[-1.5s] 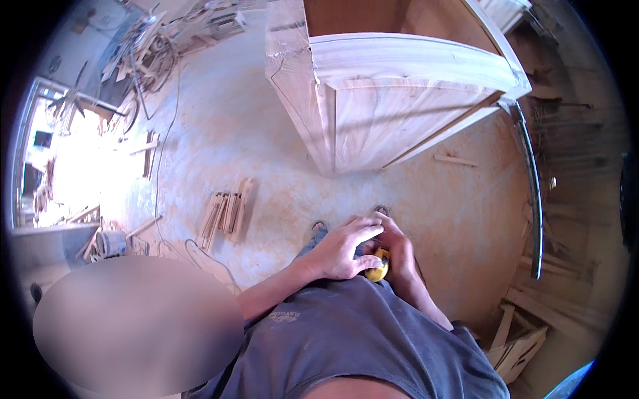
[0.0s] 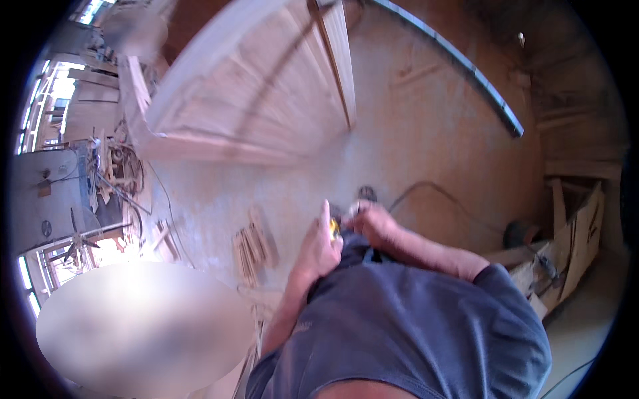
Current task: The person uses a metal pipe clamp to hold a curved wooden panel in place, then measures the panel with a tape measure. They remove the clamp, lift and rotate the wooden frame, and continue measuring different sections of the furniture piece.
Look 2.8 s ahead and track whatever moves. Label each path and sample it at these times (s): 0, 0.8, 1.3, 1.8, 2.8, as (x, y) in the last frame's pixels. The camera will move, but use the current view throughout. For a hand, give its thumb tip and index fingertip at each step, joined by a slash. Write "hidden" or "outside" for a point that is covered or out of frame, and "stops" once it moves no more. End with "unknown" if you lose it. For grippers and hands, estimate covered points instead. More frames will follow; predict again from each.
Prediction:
yellow tape measure: (334, 228) (240, 233) (254, 190) (260, 185) (270, 166)
long metal pipe clamp: (454, 54) (454, 54) (515, 120) (482, 87) (446, 72)
left hand: (335, 241)/(320, 206) (246, 228)/(236, 235) (258, 185)/(248, 192) (262, 179)/(254, 186) (271, 164)/(266, 167)
right hand: (347, 222)/(345, 216) (516, 138)/(506, 126) (537, 106)/(518, 78) (550, 136)/(546, 144) (538, 109)/(528, 147)

